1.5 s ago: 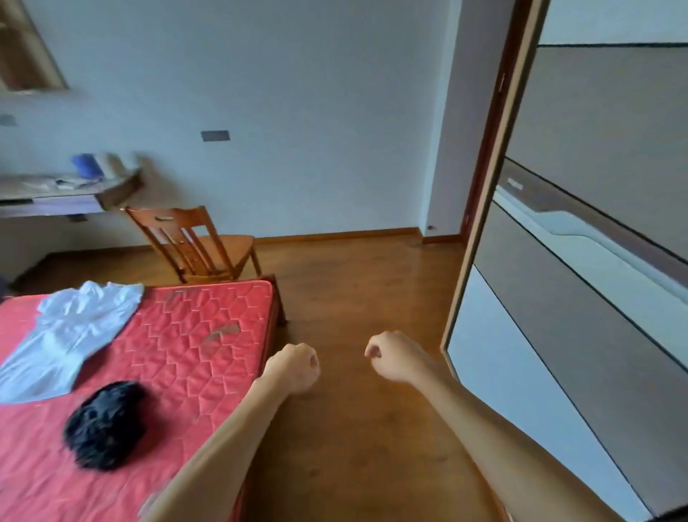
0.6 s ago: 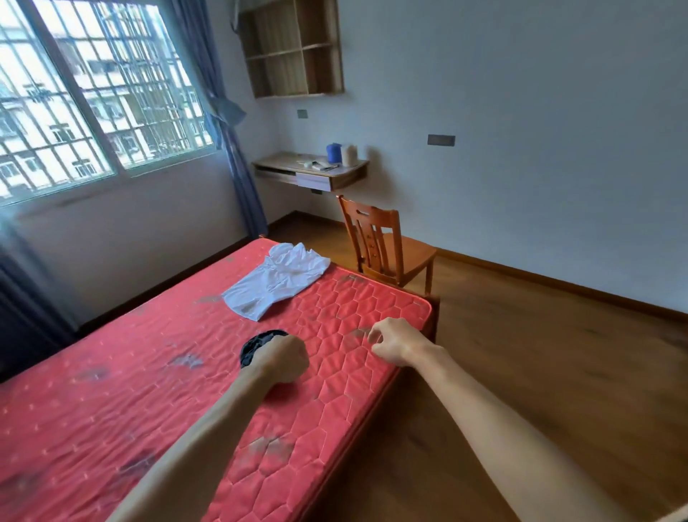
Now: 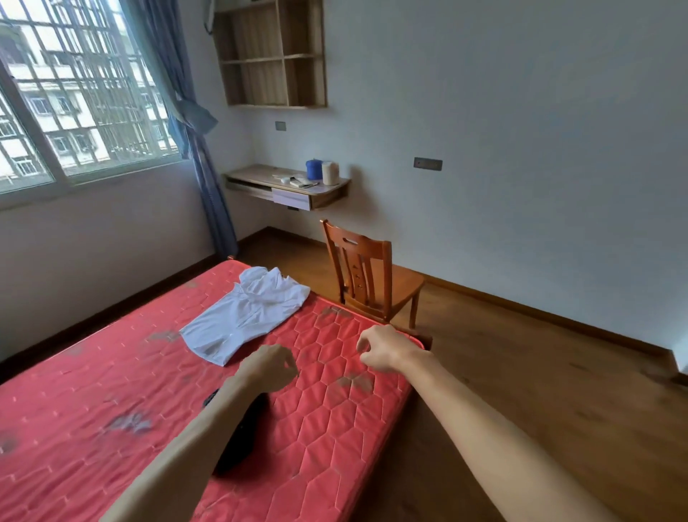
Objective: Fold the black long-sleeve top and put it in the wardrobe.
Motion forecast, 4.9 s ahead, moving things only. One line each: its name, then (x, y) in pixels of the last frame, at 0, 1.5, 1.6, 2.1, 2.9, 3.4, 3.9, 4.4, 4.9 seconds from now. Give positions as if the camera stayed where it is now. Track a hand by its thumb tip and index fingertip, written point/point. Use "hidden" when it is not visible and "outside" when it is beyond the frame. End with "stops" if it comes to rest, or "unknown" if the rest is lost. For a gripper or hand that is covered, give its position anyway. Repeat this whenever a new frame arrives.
black long-sleeve top: (241, 436) (241, 436) (241, 436) (241, 436) (220, 354) (200, 296) (179, 284) (149, 286) (142, 280)
left hand: (289, 370)/(295, 376) (224, 376)/(229, 380) (225, 389)/(232, 389) (239, 418)/(236, 420) (204, 353)/(203, 336) (135, 254)/(141, 267) (113, 183)/(124, 182) (75, 176)/(88, 178) (4, 166)/(16, 197)
right hand: (366, 354)/(356, 348) (267, 333)/(262, 341) (261, 348)/(255, 356) (260, 404)/(254, 409) (198, 302)/(197, 304) (228, 231)/(230, 228) (181, 223)/(187, 229) (183, 230)/(182, 229) (175, 206)/(180, 212)

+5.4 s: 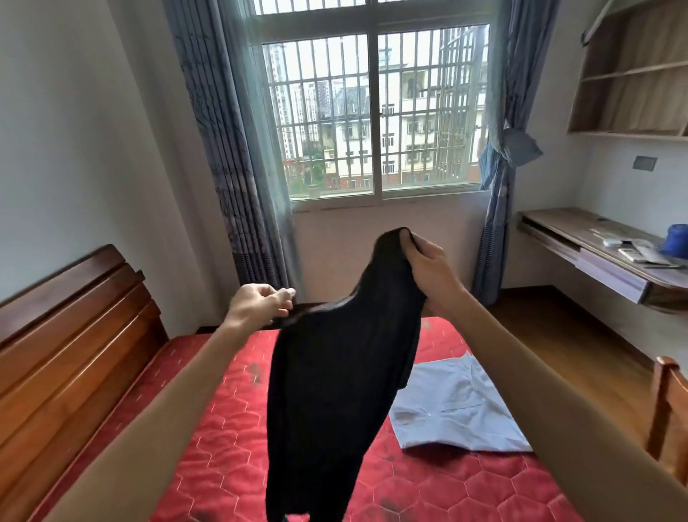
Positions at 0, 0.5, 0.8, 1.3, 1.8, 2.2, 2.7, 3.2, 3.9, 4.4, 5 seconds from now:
black long-sleeve top: (340, 377) (407, 423) (393, 411) (333, 407) (291, 409) (302, 381) (340, 393) (417, 411) (384, 381) (357, 382) (314, 398)
left hand: (294, 288)/(285, 307) (344, 304)/(356, 293) (356, 261)/(373, 244) (327, 275)/(338, 229) (158, 277)/(178, 253) (131, 300)/(141, 283) (205, 353)/(214, 352) (389, 301)/(386, 282) (330, 265)/(322, 269) (245, 273)/(241, 276) (209, 301)/(203, 306)
right hand: (399, 231)/(385, 241) (374, 298)/(360, 308) (412, 417)/(419, 416) (387, 450)/(394, 451) (411, 400)/(416, 402) (449, 312)/(442, 303) (457, 306)/(437, 293) (397, 294)/(372, 272) (421, 331)/(429, 344) (407, 372)/(422, 364) (398, 321)/(395, 326)

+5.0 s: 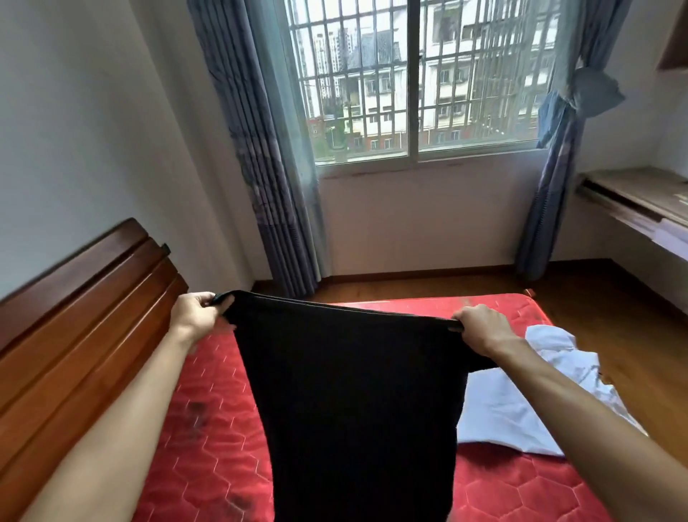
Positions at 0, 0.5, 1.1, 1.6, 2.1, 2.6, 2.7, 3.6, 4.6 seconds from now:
black long-sleeve top: (358, 409) (315, 297) (311, 426) outside outside outside outside outside outside
left hand: (233, 300)/(226, 306) (172, 220)/(165, 213) (166, 472)/(193, 449) outside outside outside outside (283, 517)/outside outside
right hand: (465, 327)/(460, 331) (418, 220)/(424, 223) (429, 423)/(425, 414) outside outside outside outside outside outside

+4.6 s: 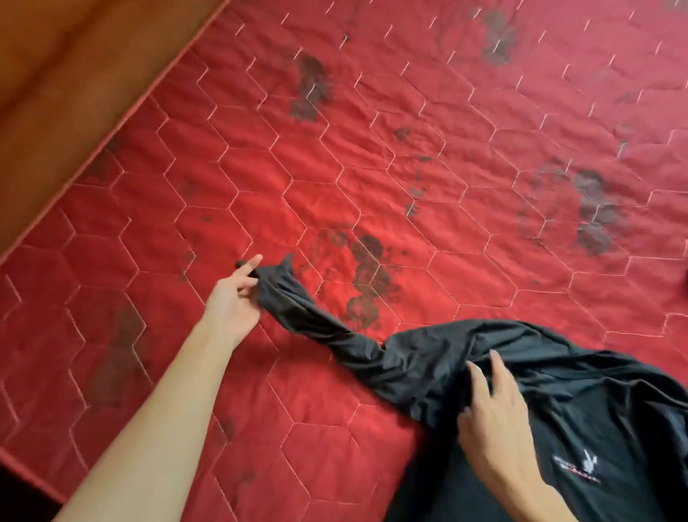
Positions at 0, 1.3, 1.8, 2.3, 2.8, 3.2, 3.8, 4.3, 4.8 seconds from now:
black long-sleeve top: (548, 441) (505, 408) outside outside (548, 515) outside outside outside outside
left hand: (255, 286)/(263, 261) (180, 296)/(181, 294) (340, 342)/(344, 316) (455, 427)/(468, 416) (458, 410)/(416, 376) (640, 476)/(643, 439) (642, 431)/(638, 381) outside outside
right hand: (471, 439)/(472, 378) (261, 331)/(259, 310) (310, 388)/(316, 339) outside outside outside outside outside outside

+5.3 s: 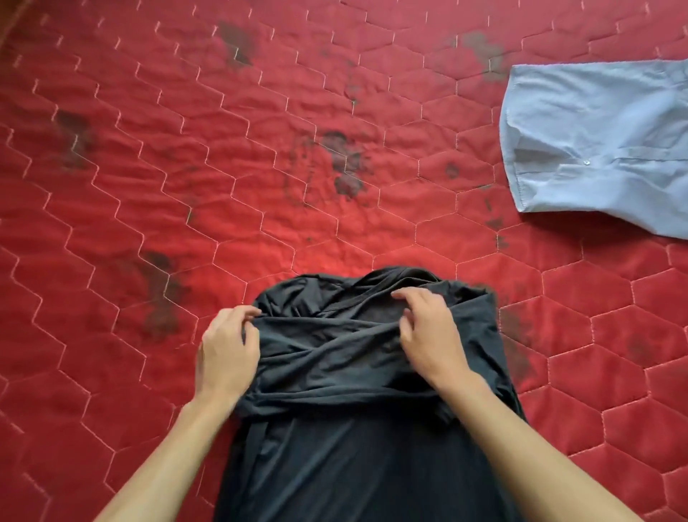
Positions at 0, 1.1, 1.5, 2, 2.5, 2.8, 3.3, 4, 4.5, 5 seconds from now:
black long-sleeve top: (368, 420) (379, 391) (378, 391) (374, 399) (379, 413) (379, 463) (383, 464) outside (378, 448) (379, 371)
left hand: (245, 330)/(255, 316) (312, 266)/(303, 268) (276, 253)/(280, 253) (279, 276)/(271, 269) (261, 277)/(248, 267) (248, 387)/(234, 391) outside outside (188, 428)/(200, 418) (254, 336)/(230, 331)
right hand: (408, 319)/(396, 295) (434, 277)/(451, 292) (484, 291)/(470, 274) (454, 301)/(460, 292) (502, 301)/(513, 298) (499, 413)/(510, 419) outside outside (579, 474)/(575, 489) (485, 372)/(523, 372)

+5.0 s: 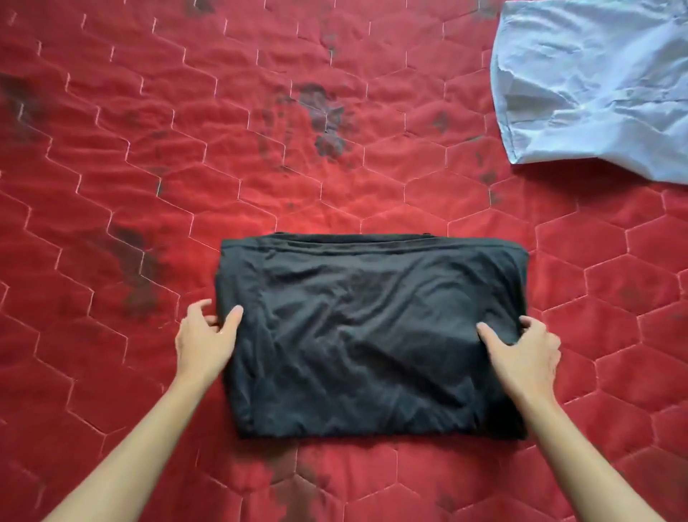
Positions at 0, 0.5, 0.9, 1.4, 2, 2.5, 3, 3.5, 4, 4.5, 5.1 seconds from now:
black long-sleeve top: (372, 336) (375, 336) (378, 343) (299, 351) (301, 347) (295, 345) (296, 349) (308, 369) (293, 318) (301, 314) (301, 337)
left hand: (240, 308)/(215, 306) (243, 388)/(230, 392) (249, 408)/(237, 410) (231, 333)/(252, 332) (276, 334)/(263, 299) (222, 299)/(223, 329) (237, 405)/(220, 395) (266, 456)/(257, 464) (200, 295)/(204, 296) (269, 316)/(254, 281) (260, 328)/(250, 347)
right hand: (479, 330)/(518, 327) (502, 367)/(516, 391) (490, 378)/(487, 368) (236, 411)/(256, 340) (326, 366)/(325, 324) (352, 365)/(371, 336) (358, 406)/(368, 416) (375, 446)/(378, 413) (358, 271)/(378, 269) (327, 313)/(338, 275) (342, 329)/(353, 346)

